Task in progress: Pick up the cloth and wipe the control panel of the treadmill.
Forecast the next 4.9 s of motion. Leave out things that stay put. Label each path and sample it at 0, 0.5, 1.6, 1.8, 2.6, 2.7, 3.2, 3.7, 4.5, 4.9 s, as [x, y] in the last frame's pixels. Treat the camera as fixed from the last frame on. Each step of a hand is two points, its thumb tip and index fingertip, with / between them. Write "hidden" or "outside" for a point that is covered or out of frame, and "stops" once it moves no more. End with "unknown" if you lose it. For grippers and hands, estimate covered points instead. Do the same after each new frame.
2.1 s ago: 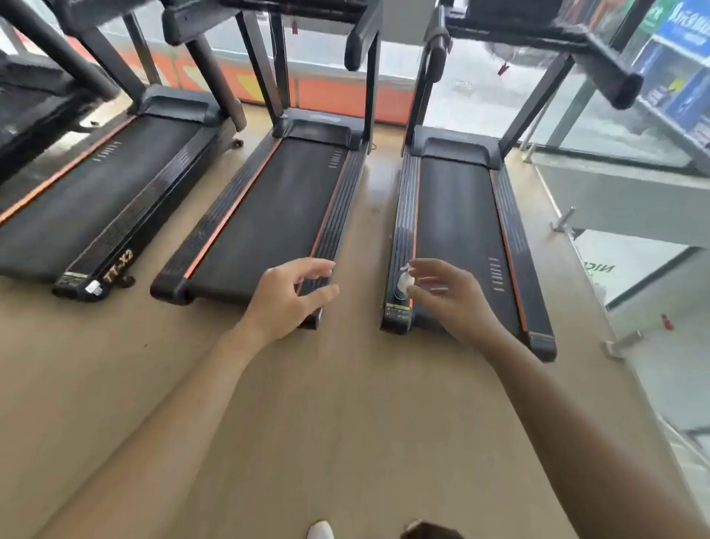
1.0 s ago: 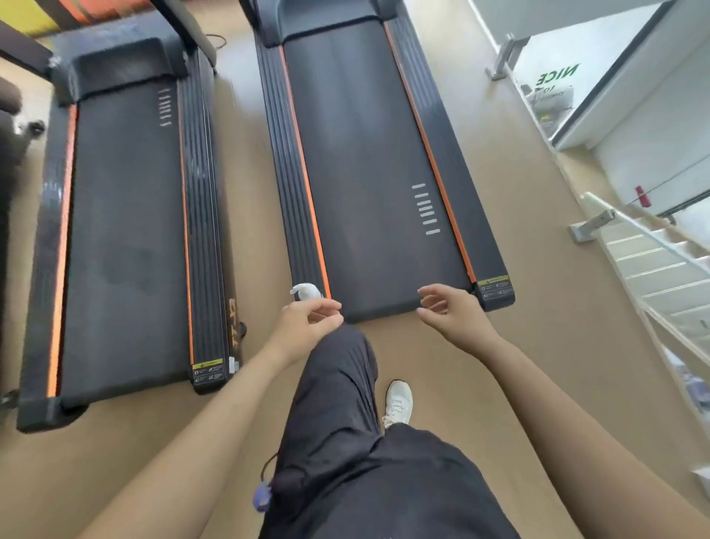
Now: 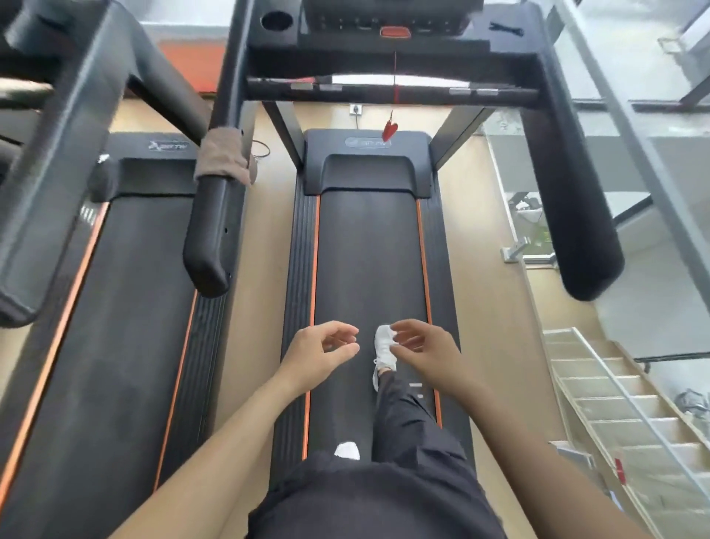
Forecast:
pink cloth: [224, 157] [222, 159] [237, 147] [247, 95] outside outside outside outside outside outside
left hand: [355, 347]/[357, 335] [239, 165]/[239, 162] [203, 106]/[204, 112] [227, 27]/[231, 37] outside outside outside outside outside outside
right hand: [393, 349]/[391, 334] [326, 166]/[319, 163] [268, 113]/[274, 110] [276, 61]/[264, 48] outside outside outside outside outside outside

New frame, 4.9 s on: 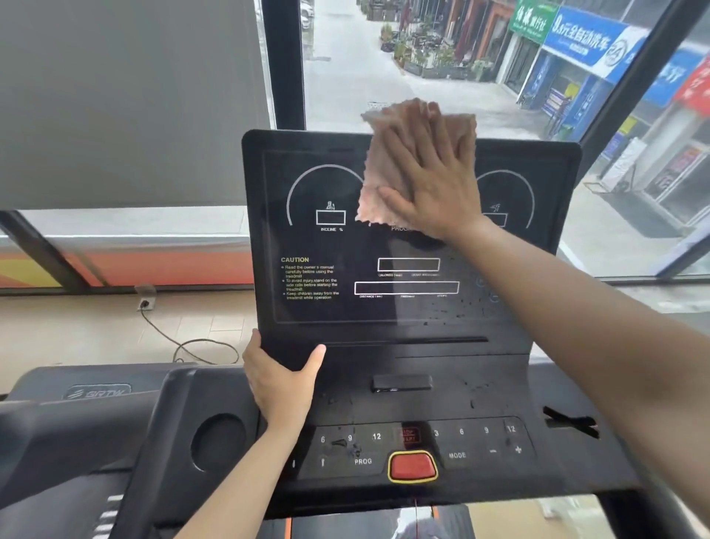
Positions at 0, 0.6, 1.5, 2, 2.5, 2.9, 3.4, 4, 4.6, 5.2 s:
pink cloth: [415, 161] [417, 299] [464, 303] [526, 172] [514, 331] [465, 373] [464, 358] [319, 362] [317, 383] [363, 399]
left hand: [321, 346]/[260, 330] [371, 377]/[370, 346] [378, 372]/[371, 345] [397, 392]/[400, 354] [395, 388]/[399, 347] [358, 407]/[364, 363] [292, 435]/[271, 383] [268, 425]/[266, 400] [304, 428]/[317, 382] [355, 455]/[378, 408]
right hand: [382, 182]/[394, 123] [395, 329]/[394, 281] [437, 318]/[461, 276] [502, 181]/[537, 141] [499, 339]/[516, 305] [444, 369]/[468, 340] [433, 365]/[440, 328] [302, 386]/[269, 357] [445, 395]/[438, 374] [520, 444]/[522, 427]

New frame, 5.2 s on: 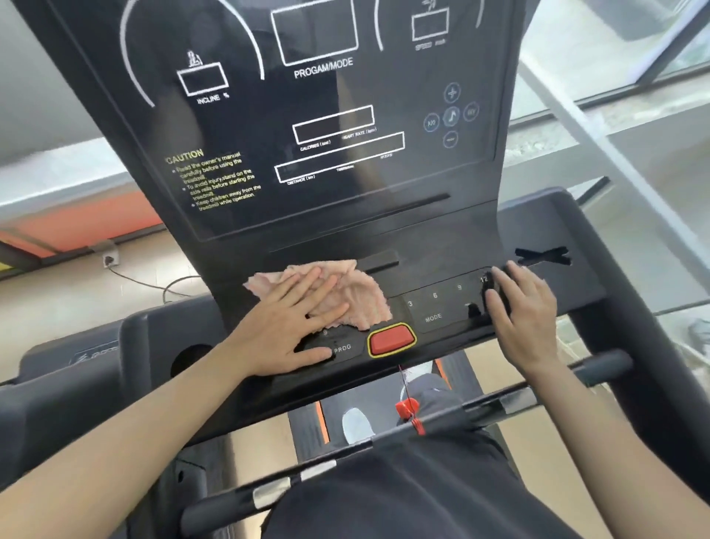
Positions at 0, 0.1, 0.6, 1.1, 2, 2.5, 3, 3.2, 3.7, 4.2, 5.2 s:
pink cloth: [327, 293] [341, 283] [447, 243] [507, 238] [520, 270] [509, 277] [441, 314] [409, 322] [318, 349] [295, 387] [488, 219]
left hand: [332, 345]/[346, 297] [352, 336]/[366, 288] [456, 291]/[466, 247] [506, 286]/[543, 257] [395, 313]/[378, 263] [404, 326]/[381, 264] [295, 384]/[261, 329] [283, 401]/[241, 353] [266, 407]/[231, 361] [238, 428]/[226, 379] [384, 316]/[365, 278]
right hand: [492, 291]/[495, 275] [507, 297]/[509, 280] [510, 305]/[512, 282] [530, 306]/[525, 291] [490, 309]/[491, 270] [471, 320]/[489, 264] [397, 362]/[419, 297] [374, 376]/[385, 310] [292, 412]/[289, 339] [293, 409]/[256, 405] [483, 200]/[483, 197]

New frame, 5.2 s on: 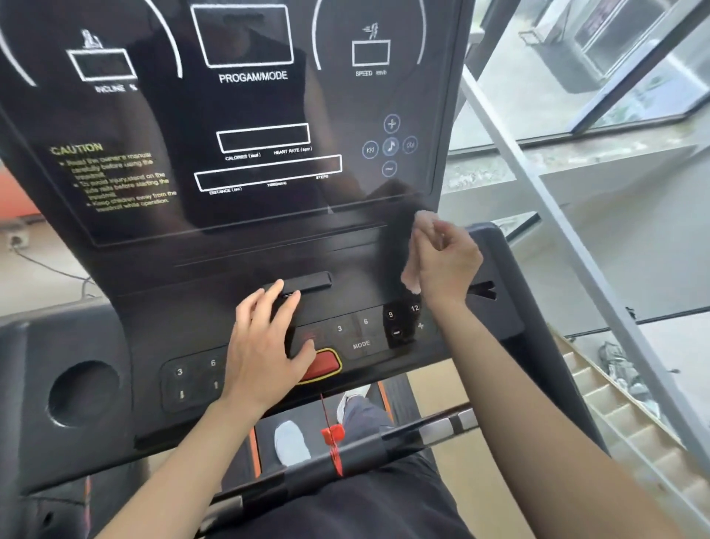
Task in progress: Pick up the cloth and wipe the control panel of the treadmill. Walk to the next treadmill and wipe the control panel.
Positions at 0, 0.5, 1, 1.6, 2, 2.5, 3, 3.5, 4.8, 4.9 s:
pink cloth: [420, 251] [314, 269] [384, 389] [286, 363] outside outside hidden hidden hidden hidden
left hand: [308, 341]/[294, 298] [301, 347]/[291, 301] [257, 409]/[259, 370] outside outside outside unknown
right hand: [417, 231]/[417, 229] [325, 268]/[317, 256] [379, 374]/[372, 368] [293, 372]/[291, 366] outside outside unknown

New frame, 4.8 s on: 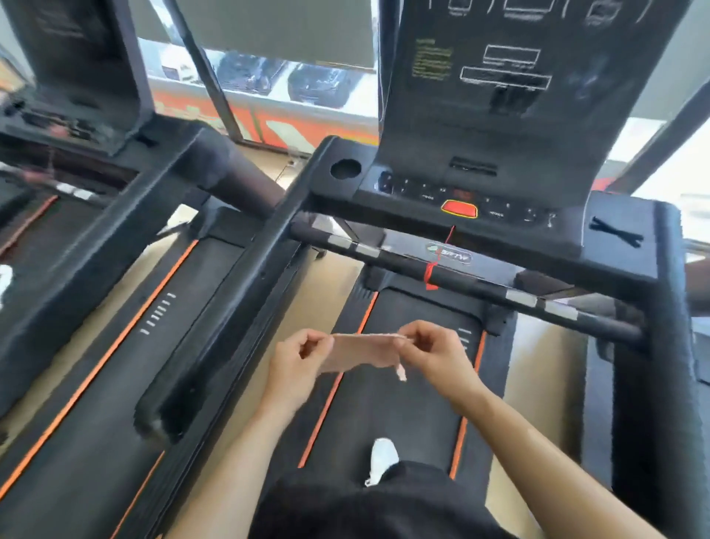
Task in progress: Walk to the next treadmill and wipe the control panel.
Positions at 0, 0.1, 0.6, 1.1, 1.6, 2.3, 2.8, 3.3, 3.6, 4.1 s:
pink cloth: [364, 351] [363, 307] [381, 185] [402, 102] [414, 96] [430, 11] [461, 36] [462, 64] outside [494, 73]
left hand: [327, 343]/[332, 347] [329, 295]/[334, 300] [373, 160]/[374, 164] [381, 91]/[385, 94] [386, 92]/[388, 93] [387, 100]/[390, 94] [388, 104]/[389, 98] [387, 106]/[388, 101] [388, 101]/[389, 88] [437, 145]/[445, 125]
right hand: [398, 344]/[397, 348] [393, 305]/[392, 306] [405, 181]/[401, 180] [428, 67]/[422, 62] [394, 104]/[387, 81] [412, 29]/outside [433, 62]/[457, 8] [441, 82]/[455, 40] outside [470, 86]/[503, 44]

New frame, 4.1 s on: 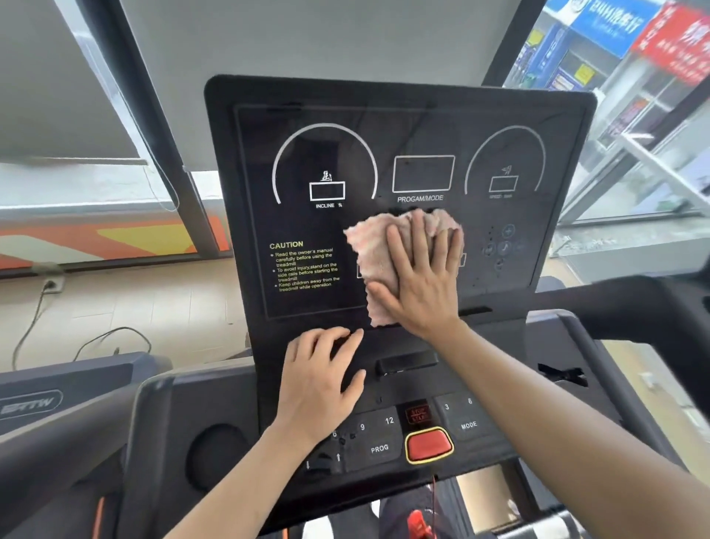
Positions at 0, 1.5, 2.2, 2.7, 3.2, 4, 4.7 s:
pink cloth: [399, 260] [461, 279] [539, 149] [512, 307] [493, 332] [487, 342] [439, 350]
left hand: [359, 370]/[355, 333] [394, 356]/[397, 327] [391, 354]/[395, 327] [390, 355]/[395, 325] [384, 362]/[391, 326] [469, 362]/[488, 338] [412, 373]/[430, 332]
right hand: [370, 277]/[396, 223] [433, 278]/[464, 238] [516, 141]/[557, 100] [502, 302]/[539, 274] [467, 343]/[488, 300] [508, 350]/[509, 306] [490, 369]/[501, 337]

